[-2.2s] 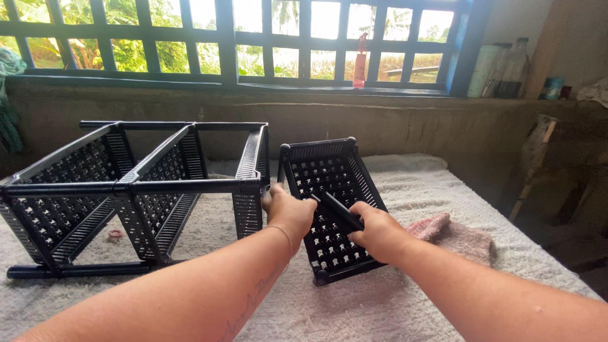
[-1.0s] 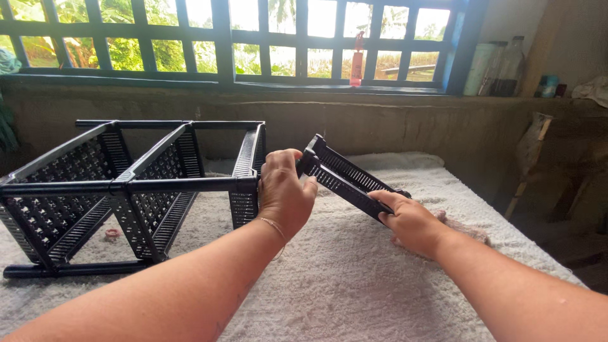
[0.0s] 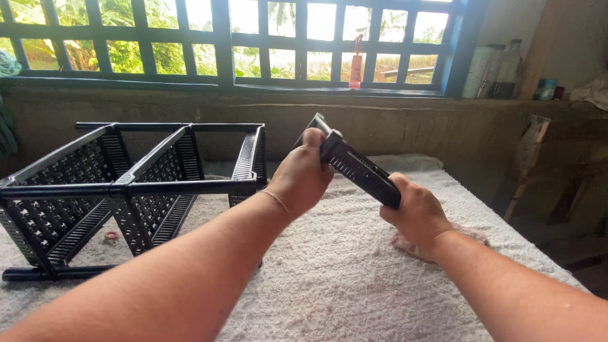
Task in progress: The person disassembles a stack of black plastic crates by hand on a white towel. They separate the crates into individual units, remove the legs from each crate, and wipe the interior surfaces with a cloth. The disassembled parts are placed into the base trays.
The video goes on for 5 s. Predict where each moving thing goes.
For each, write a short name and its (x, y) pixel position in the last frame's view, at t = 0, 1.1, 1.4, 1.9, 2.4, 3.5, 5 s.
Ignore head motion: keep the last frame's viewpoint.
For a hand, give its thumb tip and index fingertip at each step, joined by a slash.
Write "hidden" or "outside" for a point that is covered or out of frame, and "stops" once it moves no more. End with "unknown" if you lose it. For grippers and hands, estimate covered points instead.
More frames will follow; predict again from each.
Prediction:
black plastic crate tray: (351, 163) (376, 163) (385, 161) (390, 152) (385, 149) (369, 177) (354, 191)
black plastic crate tray: (249, 171) (249, 171) (249, 171) (249, 171) (249, 171) (249, 171) (227, 191)
black plastic leg tube: hidden (409, 175) (418, 177) (433, 181) hidden (372, 190) (340, 186)
black plastic leg tube: hidden hidden (288, 199) (287, 196) (286, 193) (295, 124) hidden
black plastic leg tube: (223, 127) (223, 127) (223, 127) (223, 127) (223, 127) (223, 127) (209, 125)
left hand: (328, 163)/(330, 152) (313, 146)/(309, 145) (327, 147)/(325, 149) (327, 137)/(317, 133) (320, 129)/(321, 132) (291, 61)/(289, 66) (221, 199)/(203, 190)
right hand: (385, 206)/(388, 194) (417, 209)/(413, 194) (428, 210)/(424, 194) (429, 206)/(426, 189) (421, 201)/(417, 186) (391, 202)/(377, 187) (335, 203)/(345, 180)

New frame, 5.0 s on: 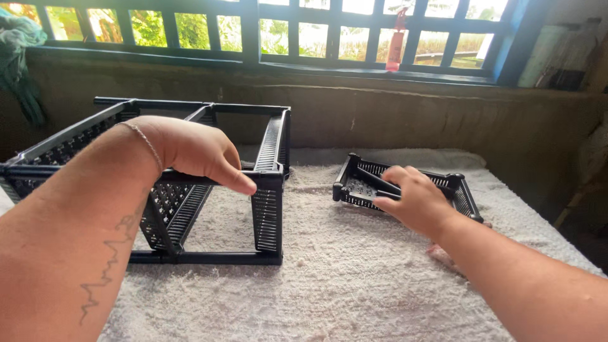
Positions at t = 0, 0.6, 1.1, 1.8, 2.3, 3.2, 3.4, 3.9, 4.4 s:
black plastic crate rack: (166, 190) (162, 173) (165, 172) (191, 103) (202, 156) (191, 159) (192, 160) (192, 164) (189, 167)
black plastic crate tray: (404, 192) (425, 217) stops
black plastic crate tray: (271, 185) (303, 183) (305, 180) (315, 120) (329, 163) (327, 171) stops
black plastic leg tube: (247, 108) (251, 104) (249, 109) (275, 32) (285, 96) (256, 102) (252, 102) (254, 104) (254, 108)
black plastic leg tube: (209, 177) hidden hidden (263, 193) (264, 251) (265, 258) (268, 260) (263, 262) (258, 263)
black plastic leg tube: (219, 257) (261, 244) (263, 247) (274, 212) (282, 190) stops
left hand: (255, 189)/(234, 177) (299, 185)/(287, 176) (318, 164)/(285, 175) (226, 121)/(201, 96) (236, 168)/(203, 167) (340, 108)/(294, 117) (340, 109)/(292, 124) (330, 109)/(284, 126) (330, 119)/(283, 125)
right hand: (371, 201)/(384, 177) (308, 185)/(304, 159) (312, 184)/(313, 140) (327, 178)/(328, 170) (318, 216)/(318, 204) (347, 90)/(336, 111) (349, 92)/(339, 107) (344, 97)/(331, 113) (350, 96)/(339, 109)

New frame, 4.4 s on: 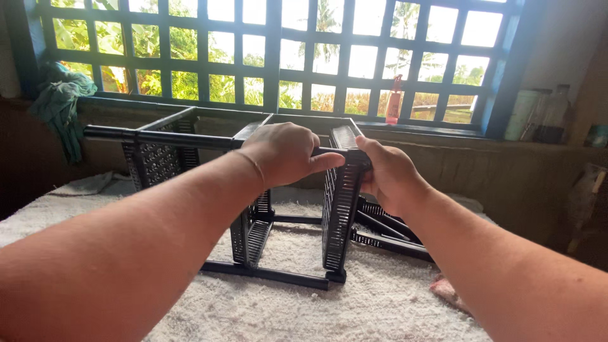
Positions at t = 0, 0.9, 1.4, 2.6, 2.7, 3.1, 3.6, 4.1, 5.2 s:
black plastic crate rack: (237, 195) (241, 182) (241, 201) (233, 200) (229, 191) (246, 172) (238, 193) (235, 188) (186, 187)
black plastic crate tray: (342, 204) (340, 189) (339, 214) (341, 203) (337, 193) (346, 192) (356, 199) (354, 201) (374, 201)
black plastic leg tube: (290, 150) (302, 139) (306, 150) (304, 132) (295, 119) (312, 114) (308, 135) (310, 141) hidden
black plastic leg tube: (288, 278) (294, 237) (299, 199) (292, 225) (287, 238) (287, 264) (301, 274) stops
black plastic leg tube: (297, 220) (293, 205) (293, 271) (291, 276) (287, 268) (297, 222) stops
left hand: (345, 159)/(304, 163) (266, 191)/(232, 151) (281, 232)/(239, 246) (279, 174)/(249, 142) (263, 172)/(229, 150) (262, 173)/(238, 137) (291, 148)/(265, 154) (340, 159)/(327, 128) (383, 163)/(346, 180)
right hand: (360, 140)/(351, 151) (336, 230)/(331, 215) (358, 178)/(335, 208) (345, 210)/(340, 199) (342, 216)/(338, 203) (331, 242)/(330, 233) (376, 180)/(362, 179) (387, 134)/(368, 152) (401, 143)/(391, 151)

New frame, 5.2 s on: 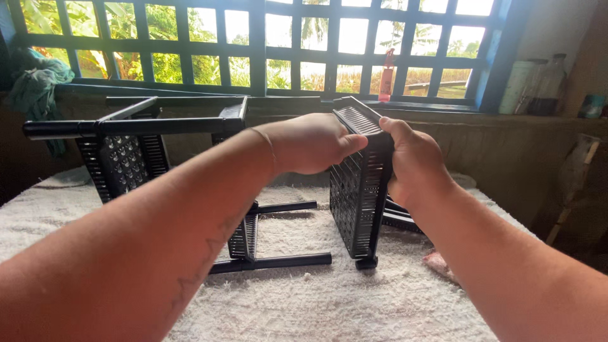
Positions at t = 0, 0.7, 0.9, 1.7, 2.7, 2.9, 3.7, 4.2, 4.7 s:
black plastic crate tray: (401, 217) (401, 217) (401, 217) (401, 217) (407, 202) (406, 203) (403, 210) (401, 204) (402, 201)
black plastic crate tray: (361, 181) (356, 152) (371, 138) (330, 203) (318, 203) (311, 193) (308, 195) (303, 192) (334, 203)
black plastic leg tube: hidden (332, 143) (310, 152) (290, 198) hidden hidden hidden hidden hidden
left hand: (367, 140)/(332, 161) (350, 125)/(333, 165) (332, 132)/(325, 161) (297, 181)/(299, 199) (281, 223)/(293, 218) (277, 211)/(285, 203) (274, 209)/(281, 197) (272, 207)/(275, 196) (299, 215)/(306, 203)
right hand: (386, 120)/(377, 128) (415, 110)/(400, 110) (424, 100)/(411, 100) (352, 255)/(350, 239) (390, 221)/(391, 206) (395, 226)/(395, 215) (399, 217)/(401, 210) (380, 232)/(377, 229) (439, 236)/(431, 223)

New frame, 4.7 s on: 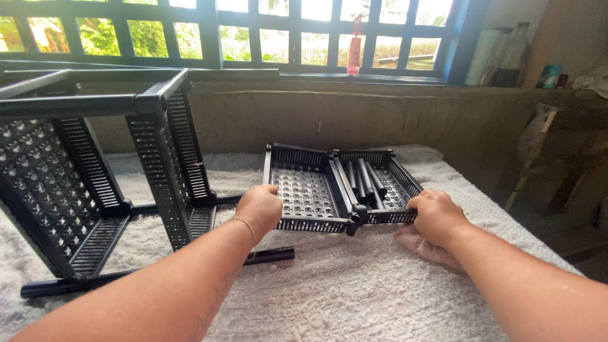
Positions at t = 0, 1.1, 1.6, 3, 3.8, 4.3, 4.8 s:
black plastic crate rack: (100, 181) (100, 181) (102, 174) (124, 146) (167, 116) (182, 132) (206, 138)
black plastic crate tray: (378, 185) (351, 229) stops
black plastic crate tray: (306, 190) (280, 208) stops
black plastic leg tube: (266, 256) (266, 256) (245, 264) (258, 181) (291, 211) (302, 196) (377, 185)
black plastic leg tube: (228, 199) (228, 199) (228, 199) (223, 231) (254, 219) (285, 219) (384, 186)
black plastic leg tube: (236, 74) (236, 74) (236, 74) (248, 94) (314, 61) (307, 73) (339, 104)
left hand: (269, 204)/(276, 190) (238, 227)/(227, 243) (213, 234)/(158, 207) (142, 191)/(118, 163) (162, 178)/(145, 155) (172, 185)/(160, 163) (192, 204)/(177, 175)
right hand: (416, 219)/(407, 205) (283, 231)/(274, 219) (257, 262)/(260, 241) (273, 206)/(281, 219) (274, 217)/(283, 230) (305, 239)/(313, 238) (372, 177)/(387, 172)

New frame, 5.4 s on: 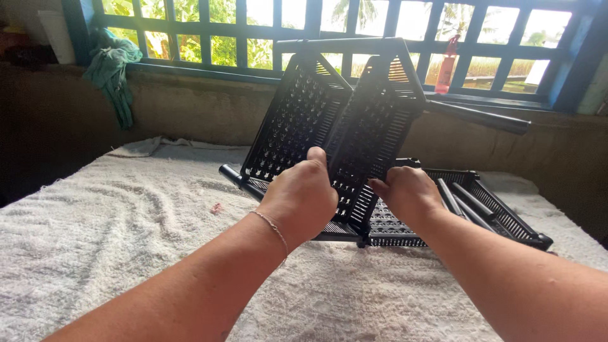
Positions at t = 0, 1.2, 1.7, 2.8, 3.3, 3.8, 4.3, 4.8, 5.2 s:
black plastic crate rack: (333, 138) (307, 143) (293, 141) (311, 131) (320, 129) (328, 120) (328, 121) (321, 121) (321, 120)
black plastic leg tube: (477, 117) (442, 170) (453, 184) hidden hidden hidden hidden hidden hidden
left hand: (322, 191)/(308, 165) (265, 192)/(268, 171) (258, 186)/(260, 168) (318, 161)/(307, 136) (298, 78)/(305, 105) (287, 63)/(298, 106) (259, 48)/(295, 93) (209, 56)/(286, 80) (242, 90)/(300, 125)
right hand: (372, 181)/(390, 191) (452, 147)/(414, 164) (439, 181)/(451, 175) (392, 150)/(388, 133) (375, 153)/(369, 157) (373, 158)/(369, 164) (370, 156)/(366, 161) (370, 159)/(366, 158) (369, 162)/(367, 154)

